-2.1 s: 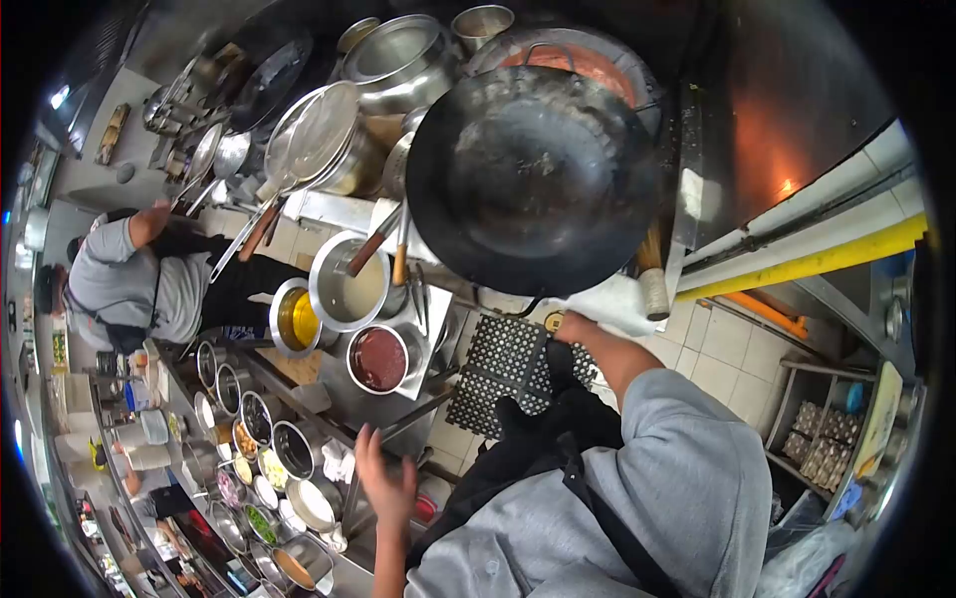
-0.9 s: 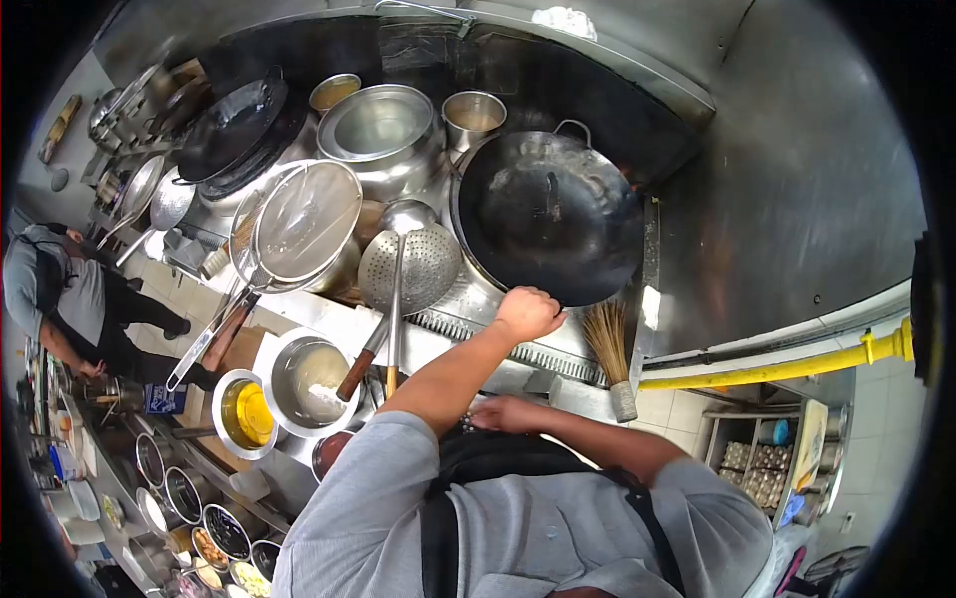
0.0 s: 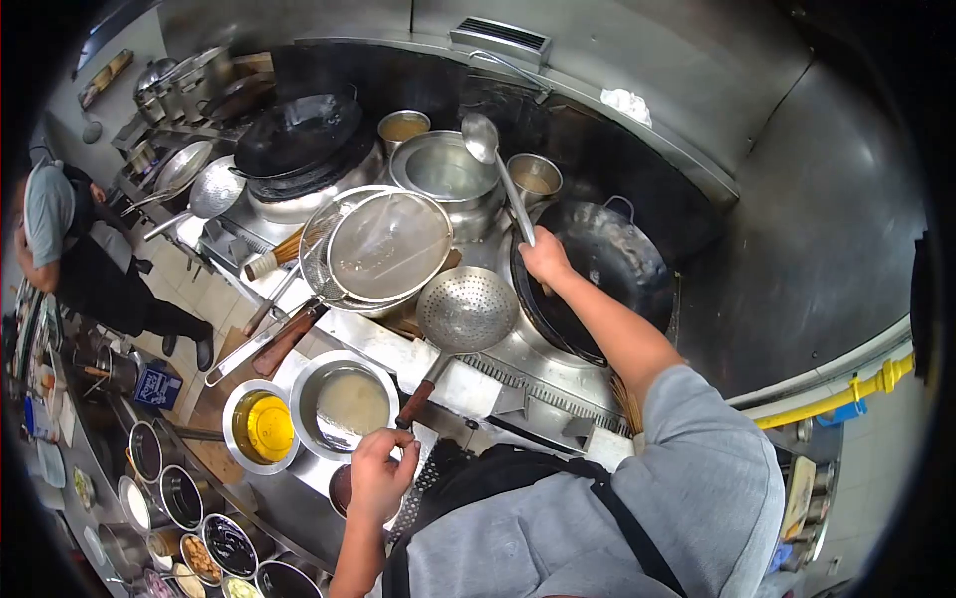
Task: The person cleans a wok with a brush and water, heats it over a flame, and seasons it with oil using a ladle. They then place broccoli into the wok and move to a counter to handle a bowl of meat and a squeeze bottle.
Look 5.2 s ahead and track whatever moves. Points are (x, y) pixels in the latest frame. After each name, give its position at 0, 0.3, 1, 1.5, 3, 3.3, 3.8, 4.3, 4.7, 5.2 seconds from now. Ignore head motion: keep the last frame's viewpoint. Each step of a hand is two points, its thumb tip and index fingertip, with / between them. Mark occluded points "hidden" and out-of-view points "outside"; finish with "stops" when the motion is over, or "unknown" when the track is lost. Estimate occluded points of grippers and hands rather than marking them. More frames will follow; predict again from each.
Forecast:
black wok: (605, 272) (605, 272) (605, 272) (605, 272) (600, 278) (597, 279) (596, 278) (597, 277) (602, 276) (617, 298)
steel ladle with wooden handle: (503, 176) (484, 201) (623, 309) (532, 296) (465, 338) stops
bamboo wok brush: (627, 404) (627, 404) (627, 404) (627, 404) (649, 328) (598, 258) (605, 276) (616, 301) (615, 305) (626, 332)
left hand: (413, 445)/(407, 443) (427, 449)/(422, 449) (476, 402)/(469, 385) (434, 400)/(419, 402) (613, 361)/(596, 363) (607, 360)/(594, 365) (609, 365)/(596, 367) (609, 364)/(596, 365) (605, 354)/(593, 358) (606, 365)/(593, 370)
right hand: (522, 236)/(529, 231) (497, 215)/(500, 226) (659, 343)/(645, 344) (540, 361)/(544, 358) (683, 334)/(682, 316) (619, 285)/(619, 271) (637, 291)/(631, 272) (646, 306)/(637, 290) (649, 308)/(640, 300) (653, 348)/(639, 321)

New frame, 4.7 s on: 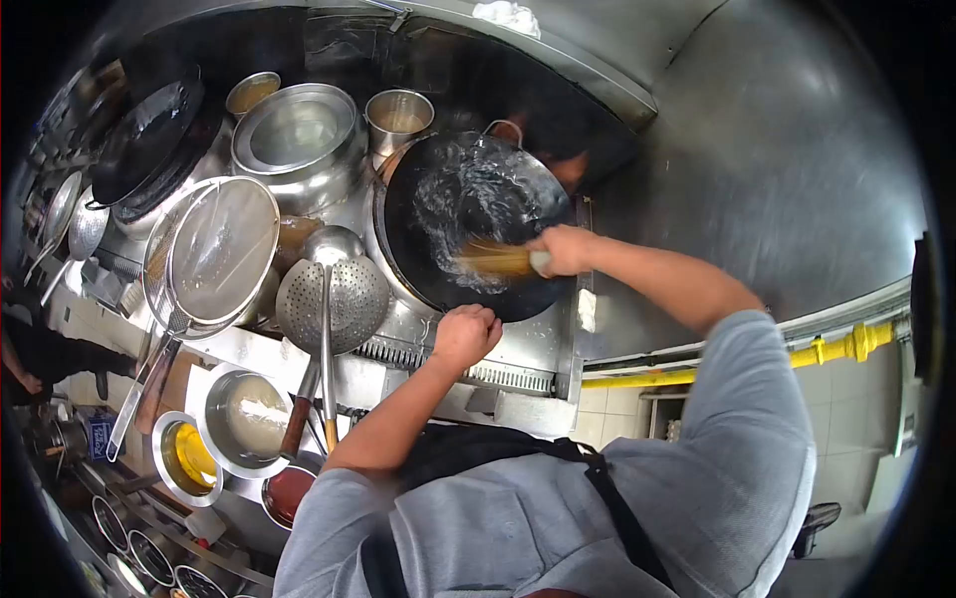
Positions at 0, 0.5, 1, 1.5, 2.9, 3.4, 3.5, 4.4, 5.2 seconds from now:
black wok: (480, 226) (493, 251) (502, 282) (521, 270) (551, 283) (488, 296) (488, 273) (479, 233) (479, 233)
steel ladle with wooden handle: (327, 321) (327, 321) (327, 321) (327, 321) (327, 321) (327, 321) (327, 321) (327, 321) (322, 155)
bamboo wok brush: (500, 260) (518, 302) (635, 266) (622, 268) (576, 309) (594, 350) (574, 365) (550, 371) (550, 371)
left hand: (498, 320)/(484, 325) (498, 337)/(483, 343) (482, 388)/(468, 397) (490, 393)/(476, 395) (562, 418)/(558, 416) (478, 384)/(466, 387) (480, 359)/(468, 362) (437, 396)/(425, 371) (311, 494)/(306, 495)
right hand: (547, 256)/(536, 245) (557, 307)/(535, 274) (632, 293)/(634, 267) (614, 294)/(618, 271) (580, 335)/(585, 322) (594, 384)/(611, 362) (576, 397)/(597, 374) (344, 396)/(346, 404) (327, 168)/(338, 173)

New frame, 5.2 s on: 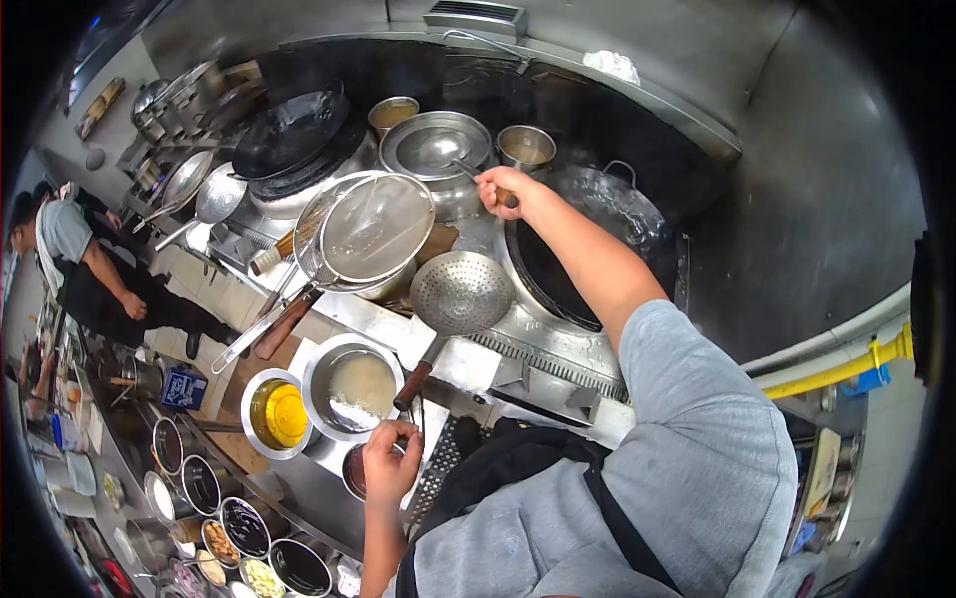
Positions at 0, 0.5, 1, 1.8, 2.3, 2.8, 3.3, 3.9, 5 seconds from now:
steel ladle with wooden handle: (466, 169) (593, 217) (631, 236) (468, 175) (573, 197) (642, 270) (487, 151) (539, 178) (519, 263)
left hand: (417, 434)/(413, 433) (480, 427)/(479, 423) (473, 431)/(471, 424) (443, 461)/(439, 455) (493, 439)/(490, 433) (490, 428)/(486, 420) (428, 451)/(416, 432) (481, 448)/(460, 395) (466, 582)/(446, 574)
right hand: (475, 177)/(485, 181) (632, 238)/(612, 245) (663, 310)/(661, 295) (479, 181)/(486, 185) (620, 216)/(600, 224) (670, 316)/(668, 307) (509, 185)/(517, 189) (574, 188)/(564, 197) (518, 323)/(520, 314)

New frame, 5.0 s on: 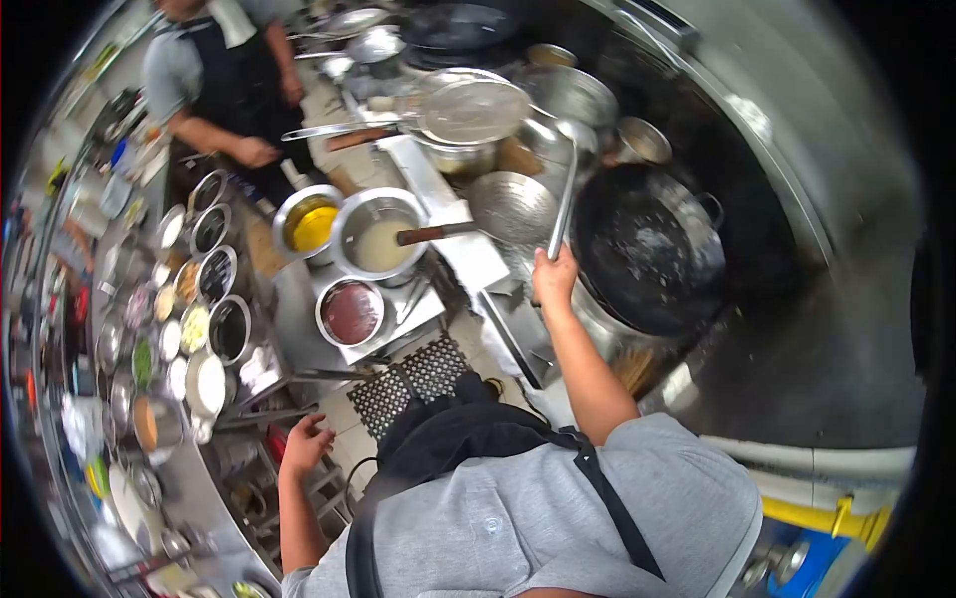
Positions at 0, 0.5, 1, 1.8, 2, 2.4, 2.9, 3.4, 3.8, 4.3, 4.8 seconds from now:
steel ladle with wooden handle: (566, 194) (487, 235) (493, 221) stops
small steel bowl: hidden outside outside (486, 336) (656, 261) (683, 149) (297, 446) (188, 476) (161, 516) (147, 487) (147, 487)
broccoli florets: hidden outside (252, 597) (501, 315) (656, 247) (627, 261) stops
left hand: (335, 433)/(328, 419) (322, 533)/(326, 537) outside/(276, 597) (343, 465)/(336, 450) (357, 460)/(357, 453) (331, 504)/(330, 498) (295, 533)/(293, 525) (293, 596)/(296, 594) (312, 597)/(313, 597) outside unknown
right hand: (538, 248)/(545, 245) (441, 248)/(465, 236) (372, 417)/(380, 404) (540, 340)/(543, 347) (681, 262)/(684, 266) (714, 140)/(717, 135) (294, 428)/(303, 416) (177, 479)/(185, 477) (155, 516)/(159, 517) (119, 527)/(119, 520) unknown

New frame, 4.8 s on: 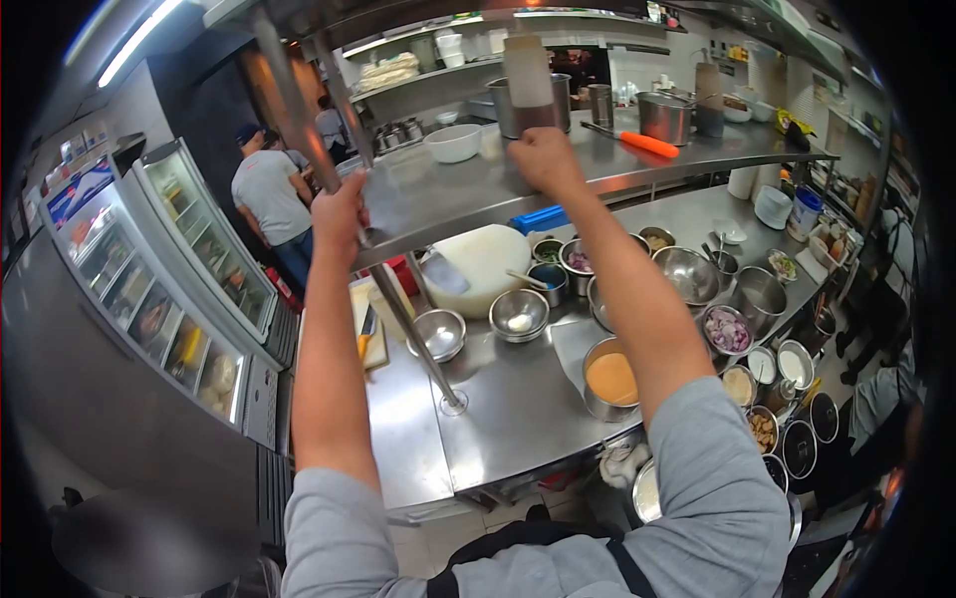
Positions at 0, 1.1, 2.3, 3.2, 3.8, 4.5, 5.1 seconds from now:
left hand: (360, 167)/(357, 189) (363, 179)/(359, 194) (365, 181)/(360, 193) (370, 185)/(361, 199) stops

